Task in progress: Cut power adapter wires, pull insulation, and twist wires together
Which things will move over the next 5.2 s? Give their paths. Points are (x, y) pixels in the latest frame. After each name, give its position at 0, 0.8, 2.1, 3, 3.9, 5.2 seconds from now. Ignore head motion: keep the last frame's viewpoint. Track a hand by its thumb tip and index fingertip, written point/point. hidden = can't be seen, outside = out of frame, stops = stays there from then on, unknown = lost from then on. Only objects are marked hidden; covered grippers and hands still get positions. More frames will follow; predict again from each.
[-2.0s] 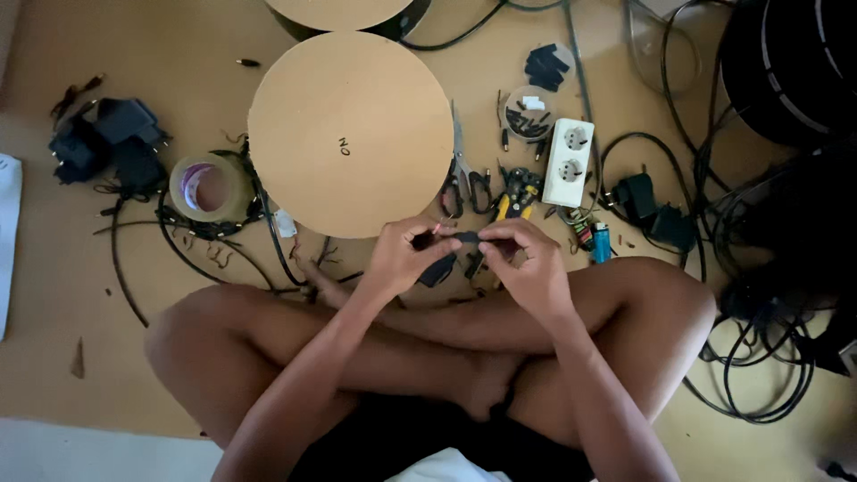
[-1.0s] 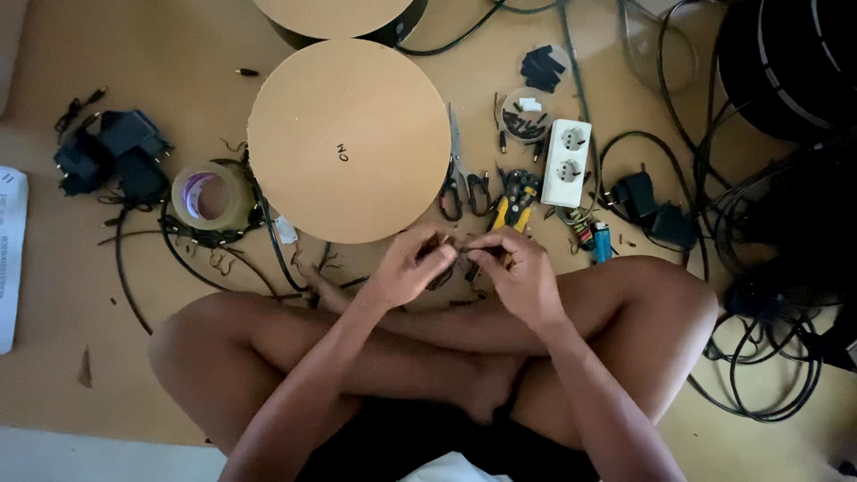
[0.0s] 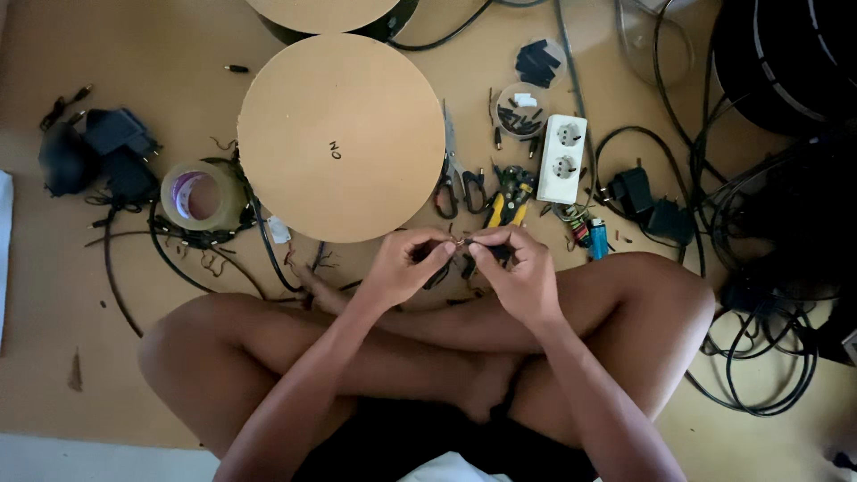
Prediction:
wide black heat-shrink sleeve: (471, 246) (467, 244) (460, 249) (457, 257) (460, 251) (459, 240)
left hand: (450, 243)/(459, 248) (448, 240)/(455, 251) (447, 243)/(452, 261) (441, 255)/(445, 263) (449, 257)/(460, 245) (441, 248)/(449, 222)
right hand: (478, 245)/(477, 242) (475, 247)/(468, 238) (467, 247)/(457, 243) (464, 258)/(460, 252) (473, 252)/(466, 244) (482, 237)/(480, 223)

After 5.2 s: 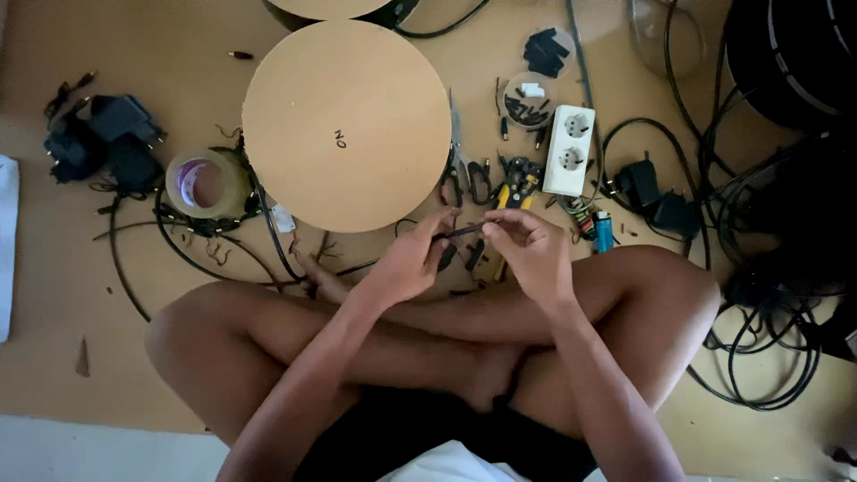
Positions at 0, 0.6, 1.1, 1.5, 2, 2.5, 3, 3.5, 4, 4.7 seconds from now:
black cable with stripped wire ends: (449, 234) (454, 234) (453, 233) (454, 229) (451, 219) (451, 229) (451, 223) (446, 218) (450, 217) (440, 216)
wide black heat-shrink sleeve: (465, 230) (447, 239) (442, 239) (440, 235) (428, 236) (426, 240) hidden hidden hidden hidden
clear round dish of small parts: (529, 100) (529, 100) (529, 100) (529, 100) (529, 100) (524, 103) (499, 133) stops
left hand: (446, 239)/(455, 213) (443, 248)/(461, 202) (438, 252)/(460, 207) (450, 239)/(457, 227) (450, 224)/(453, 227) (442, 227)/(438, 253) (443, 224)/(449, 234) (440, 217)/(449, 219) stops
right hand: (488, 228)/(486, 214) (460, 236)/(462, 225) (455, 242)/(460, 237) (462, 234)/(463, 232) (487, 208)/(491, 185) (510, 146)/(511, 123) (514, 146)/(506, 146) (503, 139)/(497, 140) (501, 133)/(493, 132) (495, 129)/(497, 122)

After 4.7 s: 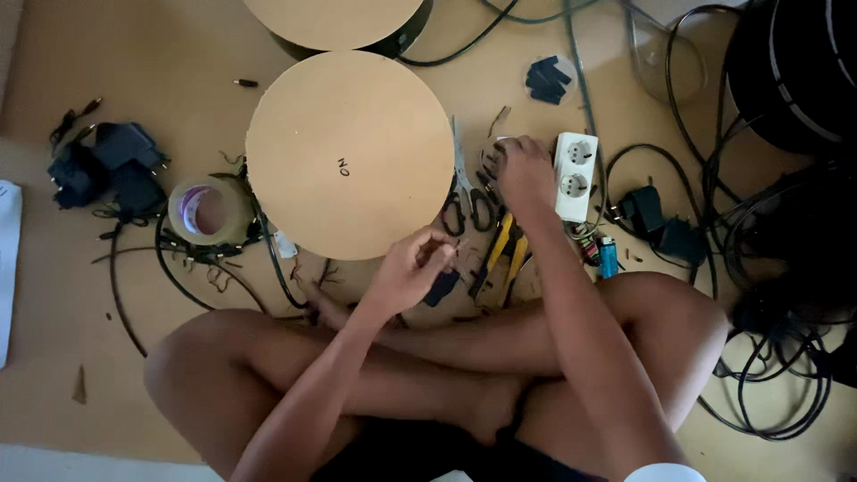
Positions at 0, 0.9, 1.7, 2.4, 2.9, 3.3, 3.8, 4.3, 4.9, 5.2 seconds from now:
black cable with stripped wire ends: (447, 246) (432, 253) (452, 255) stops
thin black heat-shrink tube: hidden (486, 245) (475, 258) stops
right hand: (501, 156)/(503, 148) (503, 238)/(491, 230) (487, 262)/(480, 251) (483, 262)/(475, 253) (484, 263)/(477, 256) (485, 265)/(478, 256) (485, 266)/(477, 256) (485, 265)/(479, 254) (487, 266)/(477, 258) (479, 266)/(470, 258)

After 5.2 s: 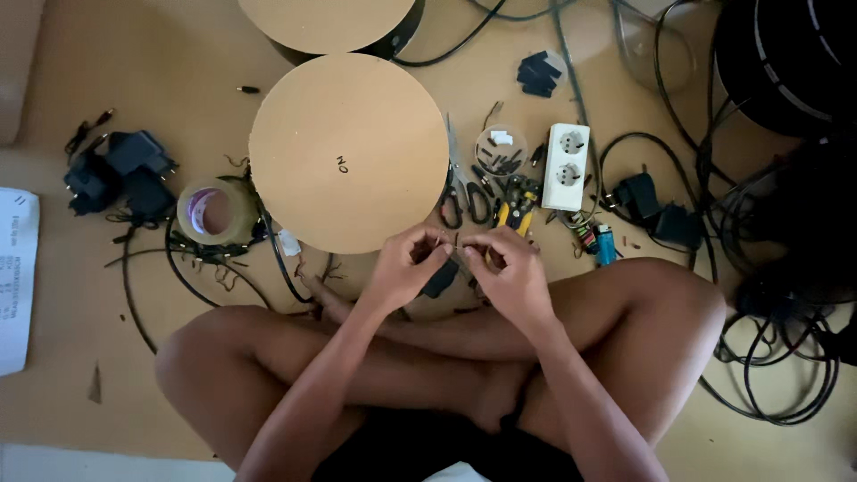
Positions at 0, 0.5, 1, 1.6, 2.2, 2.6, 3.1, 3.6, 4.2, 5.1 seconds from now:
thin black heat-shrink tube: (462, 245) (463, 245) (462, 246) (462, 247) (459, 247) (458, 248) (451, 250) (451, 254) (449, 257) (445, 257)
right hand: (471, 249)/(461, 240) (473, 249)/(465, 241) (475, 249)/(462, 240) (471, 245)/(468, 242) (470, 246)/(460, 243) (469, 247)/(458, 243) (470, 245)/(457, 241) (466, 251)/(462, 243) (460, 254)/(472, 214) (455, 257)/(457, 243)

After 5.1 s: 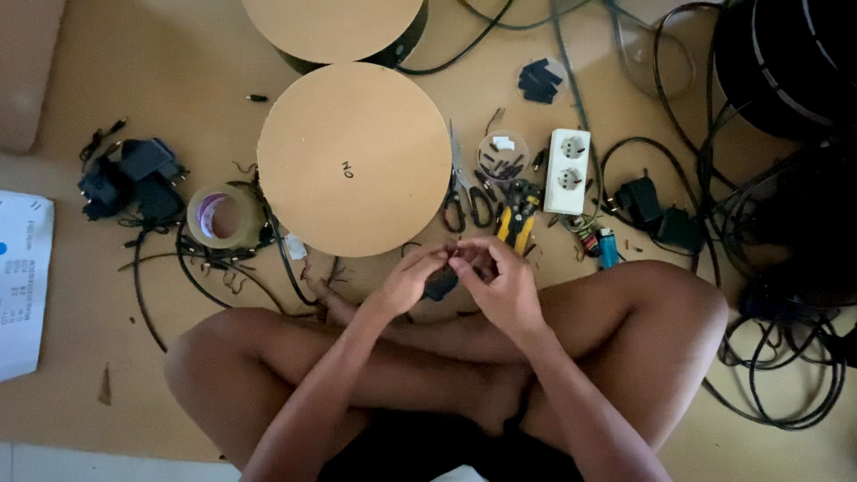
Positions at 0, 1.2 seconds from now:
right hand: (457, 260)/(459, 246) (482, 255)/(473, 237)

